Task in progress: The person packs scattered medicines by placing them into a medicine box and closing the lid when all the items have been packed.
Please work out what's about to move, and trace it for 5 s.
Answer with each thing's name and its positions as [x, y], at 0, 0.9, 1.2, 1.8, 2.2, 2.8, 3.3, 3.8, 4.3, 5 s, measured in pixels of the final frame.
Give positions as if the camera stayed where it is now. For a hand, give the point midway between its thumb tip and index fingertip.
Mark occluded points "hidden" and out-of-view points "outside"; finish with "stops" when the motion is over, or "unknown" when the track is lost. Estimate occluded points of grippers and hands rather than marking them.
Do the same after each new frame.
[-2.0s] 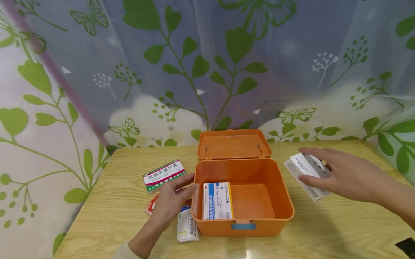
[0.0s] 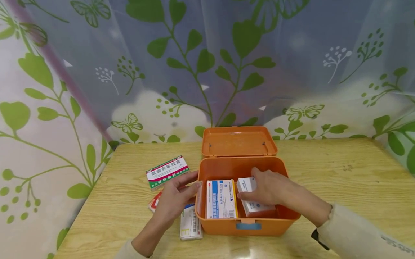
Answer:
right hand: [244, 184] [244, 188] [244, 186] [244, 184] [249, 175] [270, 159] [281, 167] [279, 174] stops

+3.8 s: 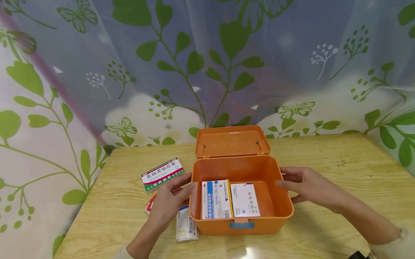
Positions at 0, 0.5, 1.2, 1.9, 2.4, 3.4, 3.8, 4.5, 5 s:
red medicine carton: [158, 203] [158, 203] [158, 203] [158, 203] [158, 203] [167, 203] stops
left hand: [195, 176] [195, 176] [195, 176] [193, 175] [175, 188] [181, 195] stops

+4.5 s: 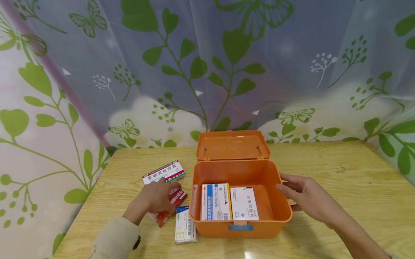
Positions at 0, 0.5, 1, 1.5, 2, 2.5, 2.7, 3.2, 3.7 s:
red medicine carton: [168, 204] [168, 204] [164, 197] [169, 179] [197, 169] [216, 181] [218, 187] [219, 199] [217, 200]
left hand: [180, 196] [181, 197] [174, 184] [178, 165] [204, 154] [224, 166] [225, 170] [227, 186] [223, 192]

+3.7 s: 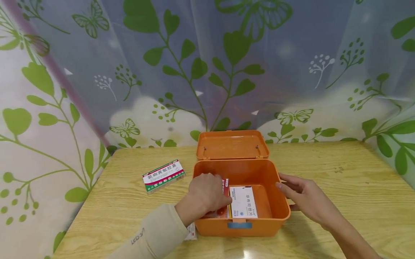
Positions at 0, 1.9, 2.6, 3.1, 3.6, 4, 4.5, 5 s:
white, magenta and green medicine carton: [163, 176] [165, 175] [165, 176] [165, 177] [165, 177] [166, 177] [165, 177] [161, 166]
left hand: [222, 191] [177, 166] [182, 170] [182, 171] [183, 171] [182, 171] [180, 168] [178, 154]

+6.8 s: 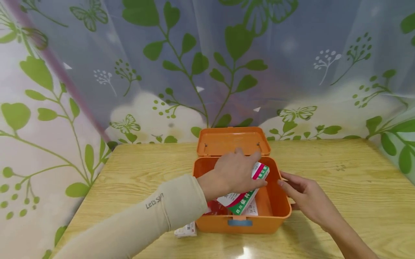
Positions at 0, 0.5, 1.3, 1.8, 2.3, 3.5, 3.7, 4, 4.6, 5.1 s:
white, magenta and green medicine carton: [244, 187] [243, 192] [243, 192] [245, 196] stops
small white carton with blue end: [185, 229] [185, 229] [185, 229] [185, 229] [185, 229] [184, 220] [184, 219] [183, 220] [183, 219] [177, 214]
left hand: [260, 166] [259, 171] [249, 172] [249, 185] [236, 139] [197, 211] [197, 211] [199, 208] [199, 209] [188, 201]

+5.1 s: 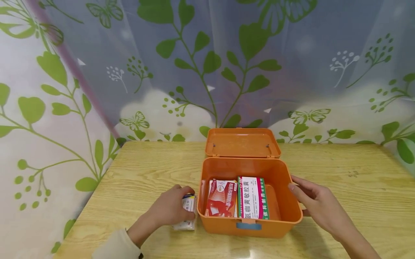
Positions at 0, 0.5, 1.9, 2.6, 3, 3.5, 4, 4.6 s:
small white carton with blue end: [185, 213] [173, 178] [224, 188] [222, 197] stops
left hand: [196, 200] [183, 168] [231, 179] [235, 181] [223, 166] [204, 155] [195, 155] [189, 165]
right hand: [284, 178] [285, 178] [285, 178] [285, 178] [285, 178] [288, 173] [295, 167] [297, 170]

